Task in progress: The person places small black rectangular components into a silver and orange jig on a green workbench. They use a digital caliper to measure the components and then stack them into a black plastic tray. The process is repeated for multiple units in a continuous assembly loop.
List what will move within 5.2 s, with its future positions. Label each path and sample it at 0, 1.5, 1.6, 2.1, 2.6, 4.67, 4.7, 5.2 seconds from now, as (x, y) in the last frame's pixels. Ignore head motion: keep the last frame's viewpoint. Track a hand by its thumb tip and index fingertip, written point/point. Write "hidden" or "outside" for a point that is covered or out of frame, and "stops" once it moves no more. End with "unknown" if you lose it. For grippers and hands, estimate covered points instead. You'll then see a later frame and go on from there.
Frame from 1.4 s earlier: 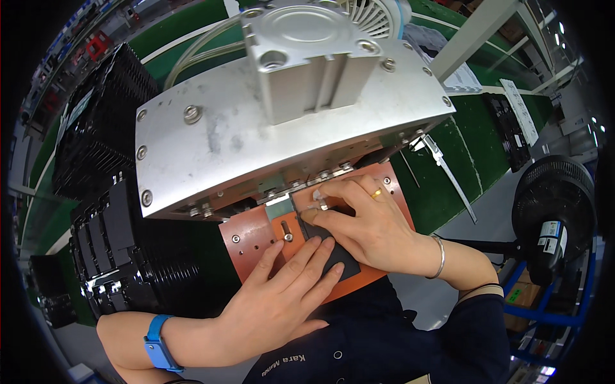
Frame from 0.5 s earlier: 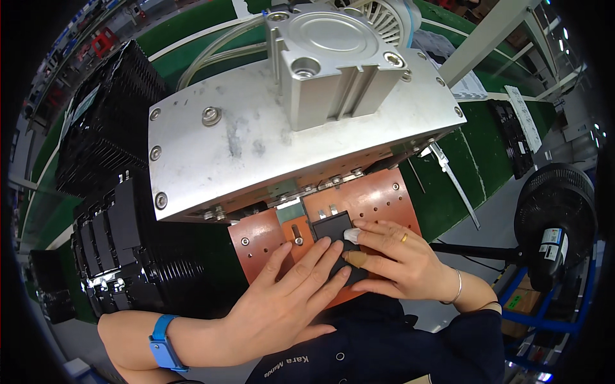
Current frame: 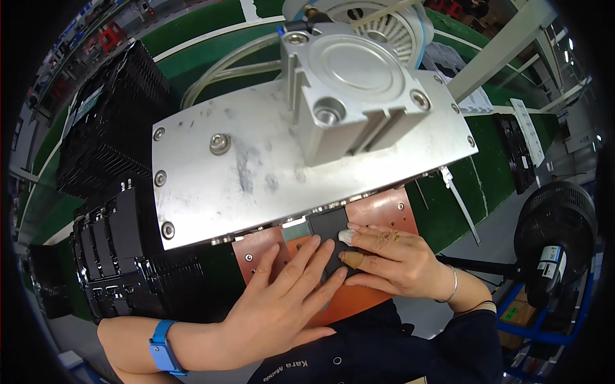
black rectangular battery cell: (333, 242) (340, 278) (338, 277) (338, 274) (338, 247) (124, 311) stops
black rectangular battery cell: (128, 222) (128, 222) (128, 222) (128, 222) (128, 222) (341, 262) (342, 262) (342, 269)
right hand: (351, 282)/(349, 255) (353, 287)/(350, 261) (353, 287)/(351, 261) (353, 287)/(351, 261) (373, 278)/(360, 236) (373, 262)/(356, 256) (368, 262)/(352, 257) (347, 244)/(333, 229)

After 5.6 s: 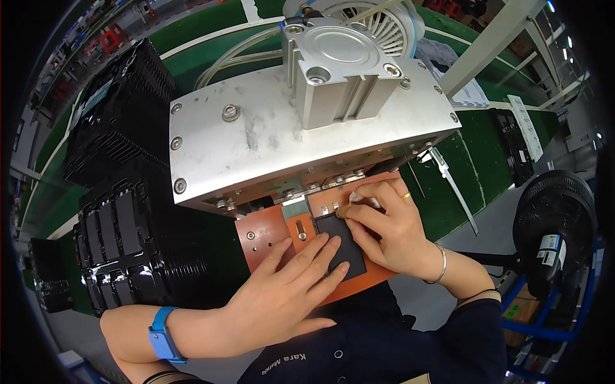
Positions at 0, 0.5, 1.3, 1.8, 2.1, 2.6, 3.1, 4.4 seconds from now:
black rectangular battery cell: (339, 247) (341, 248) (334, 226) (334, 237) (336, 247) (335, 246) (336, 226) (277, 233)
left hand: (332, 325)/(343, 270) (331, 323)/(343, 270) (333, 317)/(336, 256) unknown
right hand: (354, 221)/(344, 210) (351, 227)/(336, 210) (353, 267)/(347, 238) (355, 271)/(349, 242) (355, 272)/(348, 244) (355, 269)/(347, 245) (364, 226)/(361, 193) (454, 187)/(460, 171)

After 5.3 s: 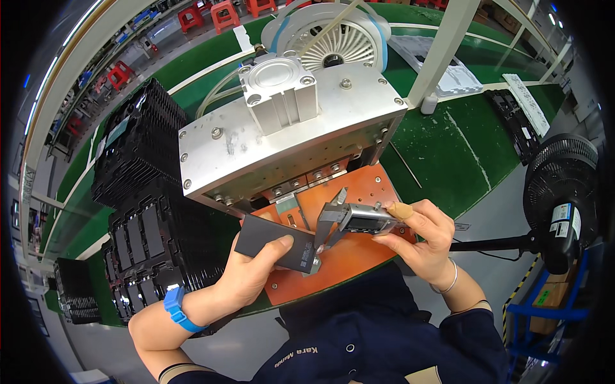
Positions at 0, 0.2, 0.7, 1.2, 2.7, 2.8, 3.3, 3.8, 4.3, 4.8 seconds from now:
black rectangular battery cell: (149, 293) (149, 293) (149, 293) (149, 293) (149, 293) (149, 293) (149, 293) (152, 299) (104, 305) (132, 294)
black rectangular battery cell: (276, 244) (274, 244) (276, 239) (275, 241) (182, 289) (182, 288) (182, 288) (179, 288) (114, 301) (143, 291)
digital caliper: (382, 220) (381, 219) (383, 223) (378, 227) (445, 160) (447, 160) (430, 168) stops
black plastic tray: (144, 264) (144, 264) (144, 264) (144, 264) (144, 264) (144, 264) (152, 265) (143, 271) (95, 285) (121, 283)
left hand: (284, 239)/(286, 231) (283, 237)/(287, 234) (284, 231)/(287, 230) (285, 231)/(287, 229) (174, 319)/(172, 296) (139, 307)/(133, 291) (131, 299)/(130, 295) (122, 307)/(120, 292) (88, 319)/(85, 304) (112, 306)/(111, 297)
right hand: (375, 239)/(385, 204) (374, 238)/(383, 203) (375, 242)/(385, 207) (370, 246)/(379, 211) (436, 155)/(443, 146) (436, 156)/(443, 146) (413, 185)/(416, 162) (374, 230)/(373, 214) (379, 221)/(376, 208) (383, 213)/(380, 201)

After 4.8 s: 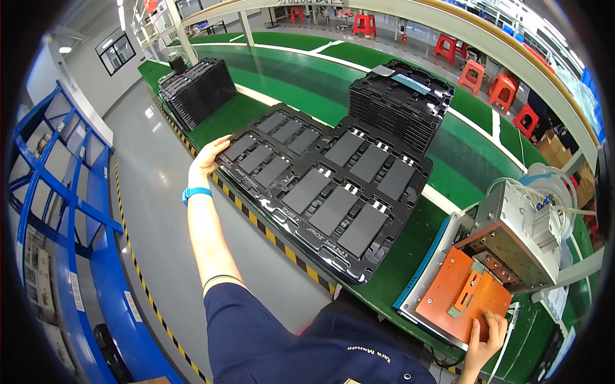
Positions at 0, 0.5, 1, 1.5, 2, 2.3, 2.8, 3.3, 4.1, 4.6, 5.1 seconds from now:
black rectangular battery cell: (396, 179) (396, 179) (396, 179) (391, 179) (391, 177) (450, 255) (468, 310) (461, 315) stops
black rectangular battery cell: (344, 148) (344, 148) (344, 148) (343, 146) (343, 137) (391, 204) (402, 204) stops
left hand: (226, 140)/(231, 135) (282, 196)/(282, 168) (316, 145)/(306, 133) (351, 152)/(326, 137) (347, 131)/(334, 133) (394, 194)/(378, 195) (428, 319)/(452, 300) (408, 350)/(447, 331) (409, 351)/(446, 333) (407, 351)/(445, 336) (412, 352)/(447, 330)
right hand: (479, 324)/(486, 316) (483, 323)/(489, 316) (466, 279)/(474, 263) (393, 169)/(394, 167) (396, 175)/(400, 174) (461, 258)/(463, 245) (471, 318)/(476, 303) (471, 306)/(477, 291) (471, 316)/(481, 304) (470, 310)/(476, 296) (448, 340)/(464, 322)

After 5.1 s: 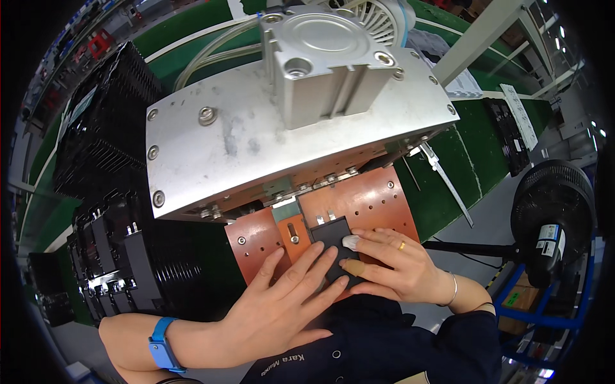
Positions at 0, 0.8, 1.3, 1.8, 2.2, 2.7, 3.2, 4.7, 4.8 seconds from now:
digital caliper: (440, 172) (440, 172) (440, 172) (440, 172) (440, 172) (440, 172) (440, 172) (397, 226) (398, 228)
black rectangular battery cell: (337, 252) (326, 232) (331, 254) (330, 249) (327, 233) (329, 225) (337, 276) (272, 253) (273, 252)
left hand: (328, 336)/(341, 283) (328, 322)/(336, 268) (330, 327)/(336, 273) (327, 322)/(336, 271) (325, 317)/(335, 269) (327, 309)/(345, 274) (289, 241)/(307, 285) (278, 243)/(280, 229) (278, 246)/(277, 232)
right hand: (355, 289)/(351, 260) (349, 269)/(342, 240) (350, 271)/(344, 245) (350, 269)/(343, 244) (348, 267)/(340, 242) (360, 227)/(353, 191) (360, 264)/(365, 251) (383, 243)/(405, 207) (383, 245)/(405, 208)

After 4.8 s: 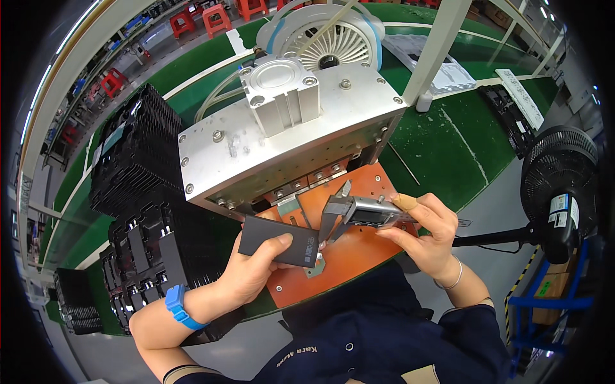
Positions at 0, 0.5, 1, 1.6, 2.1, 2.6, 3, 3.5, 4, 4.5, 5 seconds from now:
digital caliper: (386, 213) (384, 213) (379, 225) (405, 200) (447, 155) (428, 164) stops
black rectangular battery cell: (280, 241) (278, 242) (275, 240) (277, 243) (113, 247) (129, 253) (124, 255) stops
black rectangular battery cell: (172, 260) (172, 260) (172, 260) (172, 260) (172, 260) (172, 260) (176, 263) (197, 268) (337, 235) (337, 240) (334, 241)
left hand: (285, 237)/(285, 228) (285, 234)/(294, 224) (281, 231)/(285, 224) (287, 246)/(285, 240) (114, 261)/(110, 238) (129, 279)/(128, 250) outside unknown
right hand: (377, 232)/(390, 194) (376, 231)/(388, 194) (372, 243)/(383, 206) (403, 219)/(418, 180) (439, 153)/(447, 145) (387, 179)/(386, 163) (193, 257)/(172, 255) (213, 262)/(189, 262) (366, 240)/(347, 231) (344, 227)/(328, 211) (340, 218)/(326, 206)

